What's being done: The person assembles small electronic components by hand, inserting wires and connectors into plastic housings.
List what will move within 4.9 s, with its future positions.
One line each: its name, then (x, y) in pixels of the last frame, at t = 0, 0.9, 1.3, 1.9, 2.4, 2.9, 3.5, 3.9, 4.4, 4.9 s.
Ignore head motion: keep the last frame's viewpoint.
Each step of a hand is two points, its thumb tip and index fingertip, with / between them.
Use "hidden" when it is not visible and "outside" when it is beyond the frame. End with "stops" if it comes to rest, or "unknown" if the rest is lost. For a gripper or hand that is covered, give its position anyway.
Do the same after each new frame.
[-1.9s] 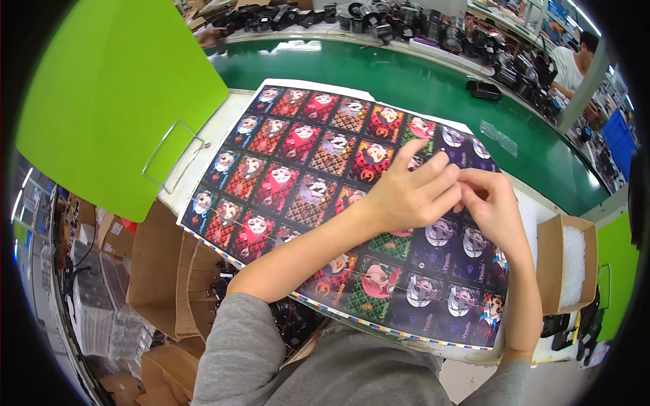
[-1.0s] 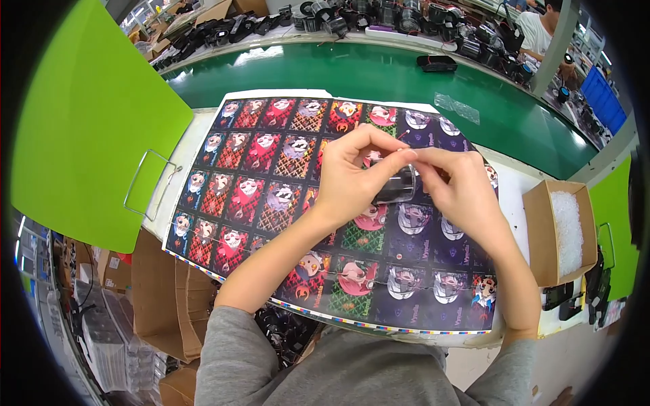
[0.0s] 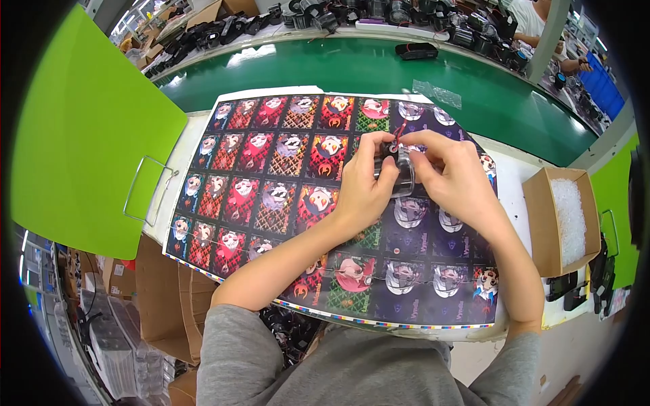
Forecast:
left hand: (391, 159)/(387, 137) (394, 155)/(386, 135) (394, 156)/(386, 135) (394, 163)/(389, 140) (394, 158)/(392, 134) (395, 153)/(391, 132) (392, 152)/(388, 139) (394, 152)/(391, 135) (397, 156)/(400, 143) (398, 143)/(396, 126)
right hand: (416, 154)/(407, 143) (410, 165)/(390, 137) (411, 161)/(401, 145) (411, 166)/(406, 133) (412, 160)/(403, 143) (418, 163)/(402, 144) (418, 162)/(402, 136) (432, 139)/(420, 125) (423, 148)/(410, 135) (415, 150)/(404, 140)

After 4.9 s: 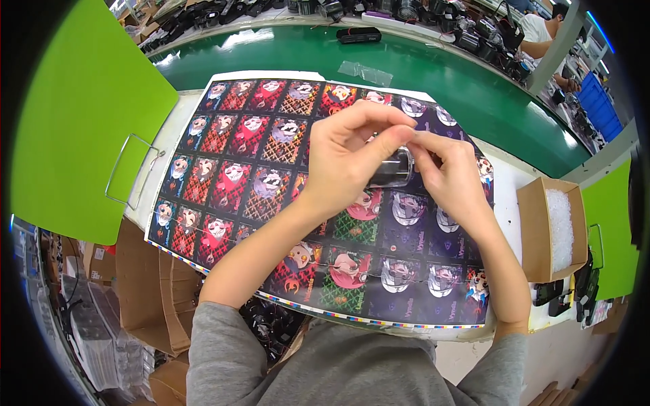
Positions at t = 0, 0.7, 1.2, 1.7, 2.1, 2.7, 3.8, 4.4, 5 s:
black and clear cylindrical housing with wires: (391, 167) (396, 158) (389, 157) (392, 158) (399, 162) (382, 162) (356, 52) stops
thin metal pick tool: hidden hidden hidden hidden hidden hidden hidden (461, 161) (450, 171)
left hand: (408, 137)/(407, 120) (392, 148)/(391, 125) (394, 147)/(391, 127) (390, 144)/(389, 127) (394, 147)/(390, 133) (373, 132)/(381, 125) (220, 140)/(224, 130) (269, 294)/(249, 279) (254, 283)/(244, 270)
right hand: (419, 147)/(408, 135) (411, 158)/(402, 138) (408, 162)/(396, 135) (411, 152)/(402, 133) (417, 156)/(406, 132) (428, 137)/(421, 131) (427, 148)/(424, 135) (453, 171)/(456, 166) (447, 180)/(456, 175)

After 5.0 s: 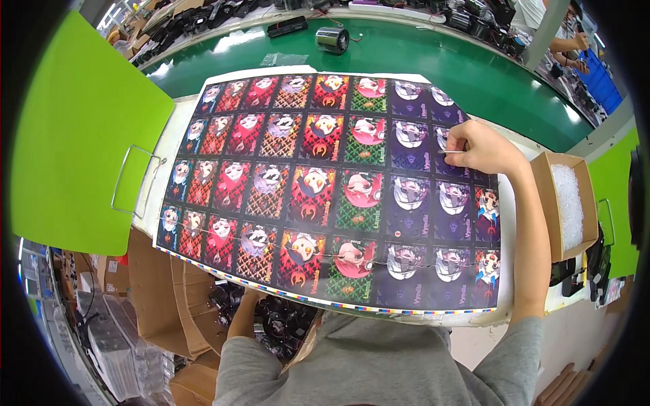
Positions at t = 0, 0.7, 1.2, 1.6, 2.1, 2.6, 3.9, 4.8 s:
black and clear cylindrical housing with wires: hidden (224, 297) (369, 255) (395, 190) (397, 193) (406, 196) (418, 177) (399, 158)
thin metal pick tool: (451, 152) (440, 150) (440, 137) (458, 98) (456, 103) (461, 110) (462, 91) hidden
left hand: (267, 281)/(256, 269) (226, 309)/(230, 307) (359, 206)/(370, 188) (415, 136)/(393, 88) (414, 132)/(385, 86) (423, 146)/(403, 102) (420, 157)/(426, 136) (391, 142)/(393, 123)
right hand: (449, 162)/(457, 156) (445, 157)/(440, 152) (434, 147)/(430, 142) (446, 118)/(437, 105) (443, 119)/(436, 107) (439, 123)/(437, 119) (442, 98)/(443, 99) (420, 141)/(410, 135)

